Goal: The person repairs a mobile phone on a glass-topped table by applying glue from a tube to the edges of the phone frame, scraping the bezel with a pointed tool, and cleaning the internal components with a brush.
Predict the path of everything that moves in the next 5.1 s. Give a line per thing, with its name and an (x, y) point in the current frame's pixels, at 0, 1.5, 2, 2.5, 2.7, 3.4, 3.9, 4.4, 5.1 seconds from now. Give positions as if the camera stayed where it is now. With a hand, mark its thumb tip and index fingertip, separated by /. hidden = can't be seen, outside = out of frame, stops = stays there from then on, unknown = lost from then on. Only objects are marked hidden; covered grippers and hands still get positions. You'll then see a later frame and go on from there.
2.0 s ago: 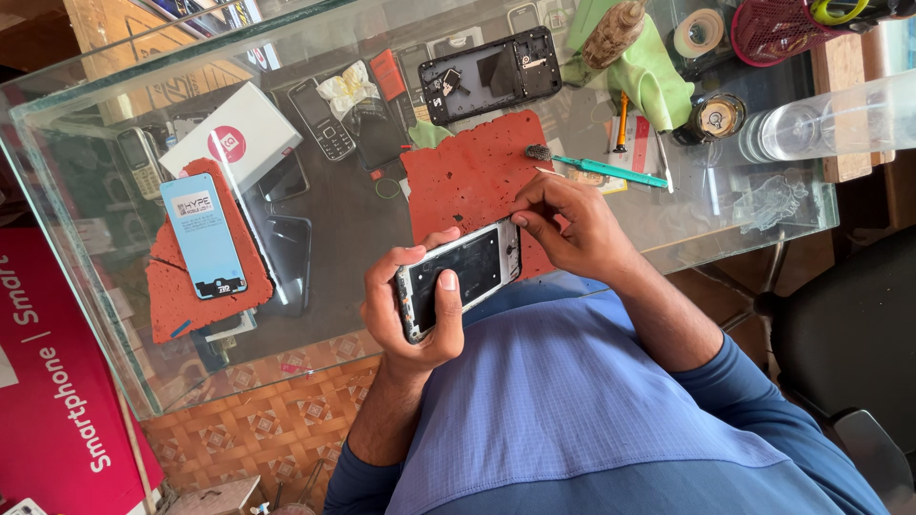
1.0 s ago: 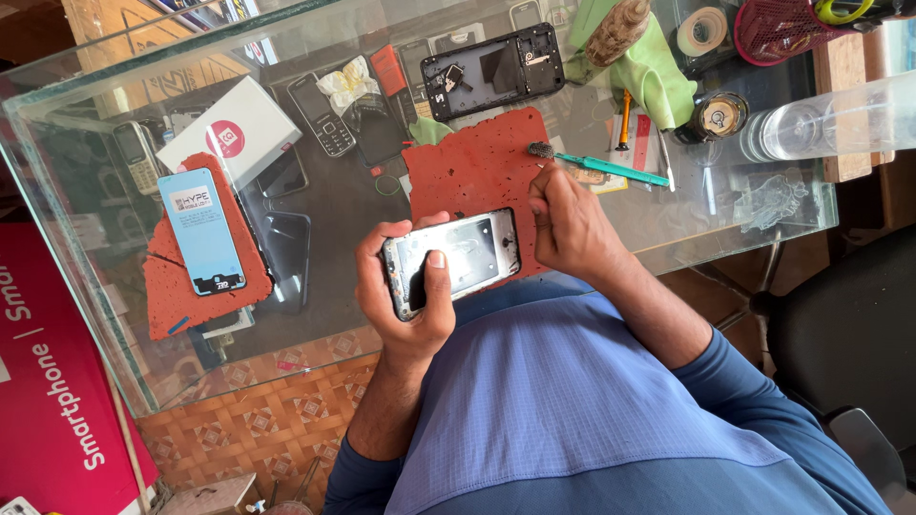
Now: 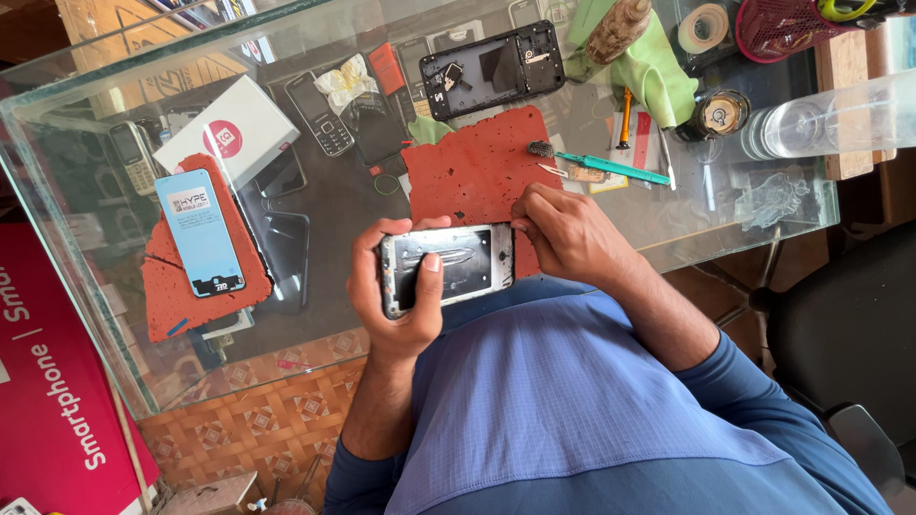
silver phone frame: (447, 267) (436, 260) (433, 221) (435, 216) stops
crusty glue bottle with nozzle: (618, 30) (618, 30) (618, 30) (610, 77) (561, 193) (549, 209) (555, 207) (572, 186) (605, 39)
left hand: (433, 254)/(406, 225) (417, 251)/(384, 220) (422, 217)/(389, 189) (427, 214)/(390, 187) (432, 213)/(398, 187) (434, 213)/(401, 186) (434, 211)/(401, 185) (436, 211)/(400, 183) (482, 241)/(419, 186)
right hand: (518, 225)/(526, 218) (582, 156)/(582, 182) (622, 108)/(660, 67) (601, 105)/(634, 54) (557, 213)/(562, 166) (543, 230)/(553, 186) (553, 226)/(560, 183) (566, 203)/(584, 159) (615, 94)/(634, 62)

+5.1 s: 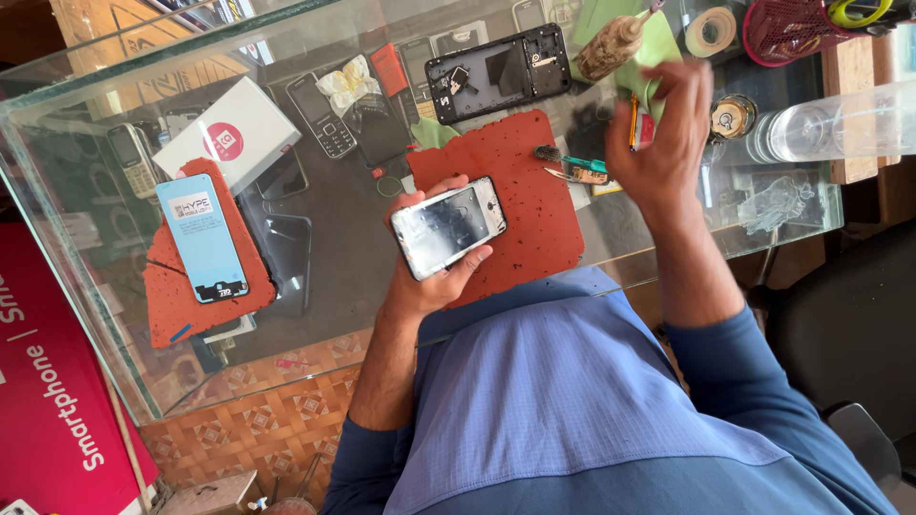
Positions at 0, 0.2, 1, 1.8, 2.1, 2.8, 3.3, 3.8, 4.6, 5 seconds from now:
silver phone frame: (448, 227) (443, 225) (439, 225) (439, 205) (438, 202) (439, 197) (439, 204) (449, 225) stops
teal toothbrush: (590, 164) (590, 165) (518, 221) (524, 197) (527, 199) (528, 194) (537, 213) (530, 206) (550, 249) (542, 243)
left hand: (488, 249)/(426, 195) (479, 247)/(421, 191) (474, 244)/(421, 196) (466, 230)/(419, 171) (464, 228)/(418, 164) (464, 222)/(420, 158) (468, 232)/(420, 169) (489, 250)/(431, 196) (496, 256)/(439, 205) (492, 255)/(435, 204)
right hand: (622, 104)/(643, 73) (603, 175)/(598, 148) (549, 243)/(515, 197) (553, 224)/(515, 178) (558, 224)/(512, 184) (549, 220)/(507, 176) (551, 254)/(522, 190) (541, 247)/(517, 182) (563, 280)/(535, 220) (560, 281)/(533, 221)

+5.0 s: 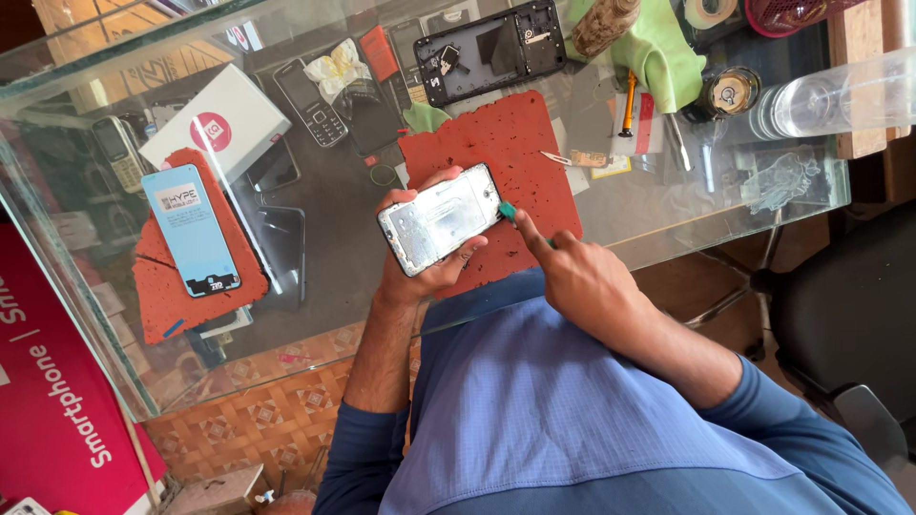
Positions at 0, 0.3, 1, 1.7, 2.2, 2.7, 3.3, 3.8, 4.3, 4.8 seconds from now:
silver phone frame: (439, 219) (437, 217) (427, 176) (425, 174) (433, 197) (441, 220) (439, 217) (444, 221) (453, 215) (450, 210)
teal toothbrush: (532, 232) (514, 196) (534, 207) (512, 191) (528, 187) (509, 192) (524, 219) (530, 249) (522, 189) (523, 190)
left hand: (483, 245)/(422, 193) (479, 241)/(419, 192) (425, 155)/(418, 126) (427, 151)/(418, 124) (431, 183)/(414, 156) (439, 200)/(422, 179) (436, 199)/(415, 177) (445, 205)/(427, 182) (466, 206)/(431, 187) (461, 199)/(426, 181)
right hand: (555, 268)/(526, 207) (539, 240)/(510, 179) (560, 226)/(513, 188) (539, 224)/(498, 171) (545, 224)/(522, 168) (528, 233)/(506, 175) (542, 261)/(517, 202) (559, 289)/(526, 228) (541, 226)/(521, 169) (553, 226)/(523, 170)

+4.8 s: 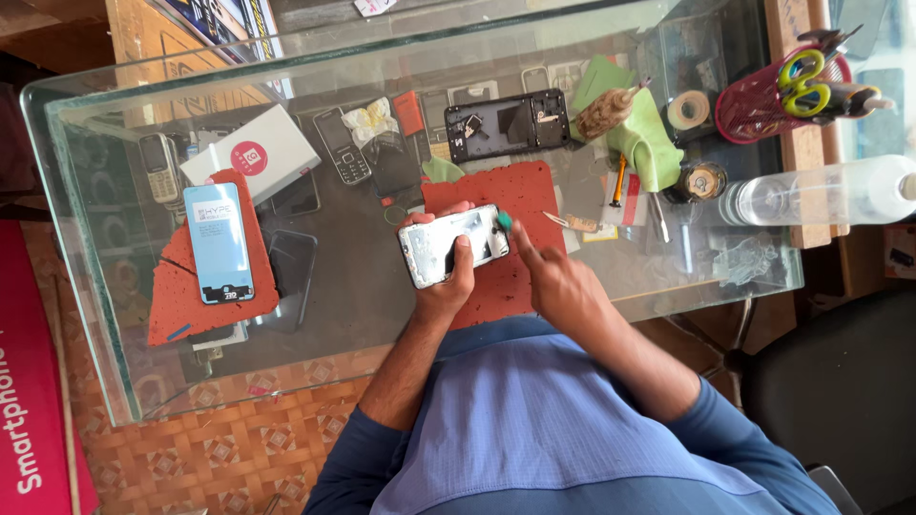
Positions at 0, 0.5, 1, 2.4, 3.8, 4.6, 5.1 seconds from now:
silver phone frame: (454, 245) (459, 242) (460, 243) (468, 253) (484, 266) (479, 261) (471, 256)
teal toothbrush: (518, 239) (528, 248) (525, 243) (596, 205) stops
left hand: (465, 237)/(437, 216) (470, 235)/(439, 212) (472, 235)/(444, 214) (464, 274)/(431, 244) (486, 285)/(461, 269) (482, 283)/(455, 268) (473, 279)/(447, 263)
right hand: (541, 274)/(521, 221) (544, 277)/(523, 228) (546, 283)/(527, 227) (535, 235)/(535, 218) (542, 231)/(555, 234) (545, 232)/(555, 235) (551, 240)/(554, 241)

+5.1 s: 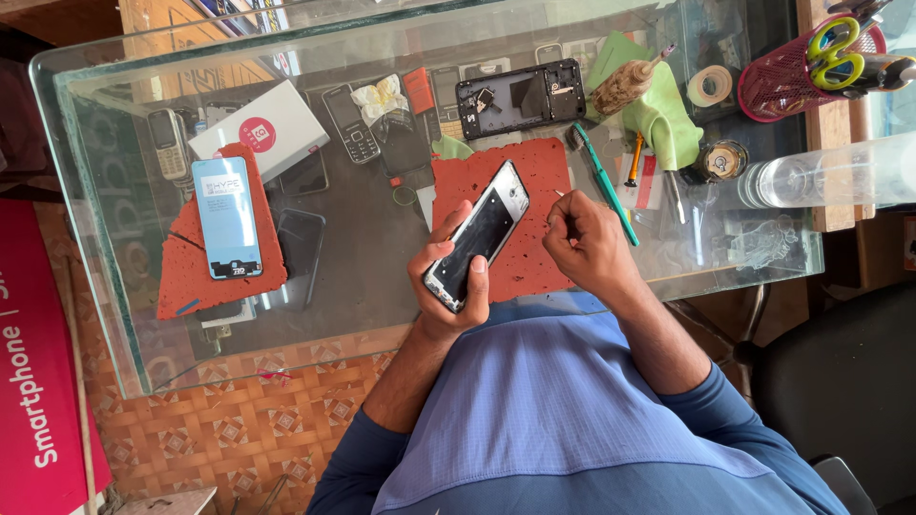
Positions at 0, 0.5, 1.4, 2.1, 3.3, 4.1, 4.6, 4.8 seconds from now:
silver phone frame: (477, 236) (464, 236) (479, 223) (483, 224) (484, 225) (470, 209) stops
crusty glue bottle with nozzle: (624, 86) (624, 86) (624, 86) (635, 88) (546, 214) (580, 288) (576, 295) (576, 294)
left hand: (479, 260)/(452, 243) (464, 262)/(429, 241) (482, 210)/(461, 171) (487, 209)/(459, 159) (486, 208)/(465, 165) (470, 198)/(442, 153) stops
right hand: (557, 221)/(561, 222) (554, 222)/(573, 184) (564, 146)/(592, 131) (622, 94)/(661, 67) (534, 227)/(549, 191) (565, 302)/(577, 267) (561, 309)/(571, 271) (562, 309)/(571, 269)

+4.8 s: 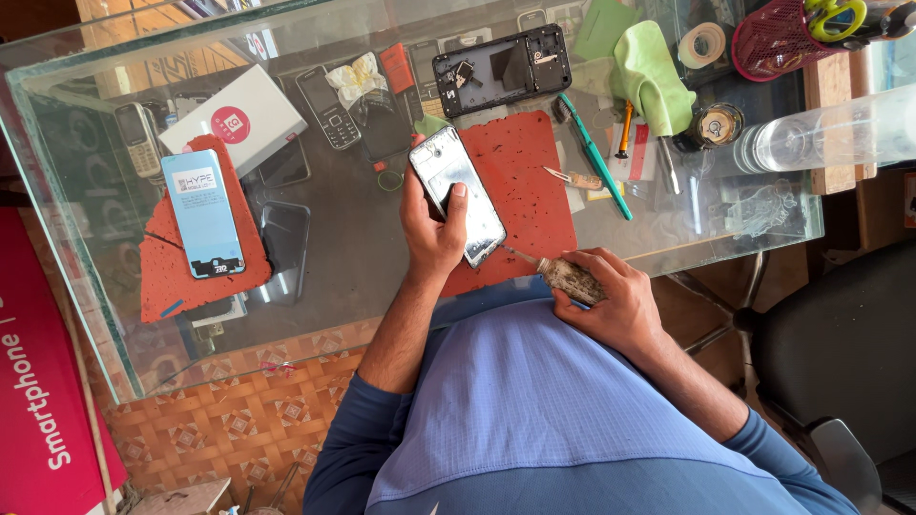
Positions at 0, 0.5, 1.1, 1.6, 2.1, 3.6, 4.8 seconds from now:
silver phone frame: (458, 196) (458, 196) (449, 203) (452, 208) (462, 217) (480, 206) (480, 209)
crusty glue bottle with nozzle: (570, 279) (574, 275) (578, 276) (570, 274) (567, 259) (616, 55) (608, 63)
small pointed blade tool: (574, 179) (574, 179) (574, 179) (574, 179) (574, 179) (574, 179) (527, 154)
left hand: (458, 184)/(424, 141) (458, 187)/(424, 142) (447, 180)/(430, 142) (453, 186)/(444, 153) (464, 199)/(453, 156) (481, 189)/(459, 136) (477, 206)/(447, 131)
right hand: (557, 294)/(565, 252) (559, 289)/(569, 250) (570, 292)/(574, 252) (561, 290)/(564, 250) (556, 271)/(562, 233) (600, 67)/(641, 32) (525, 156)/(525, 148)

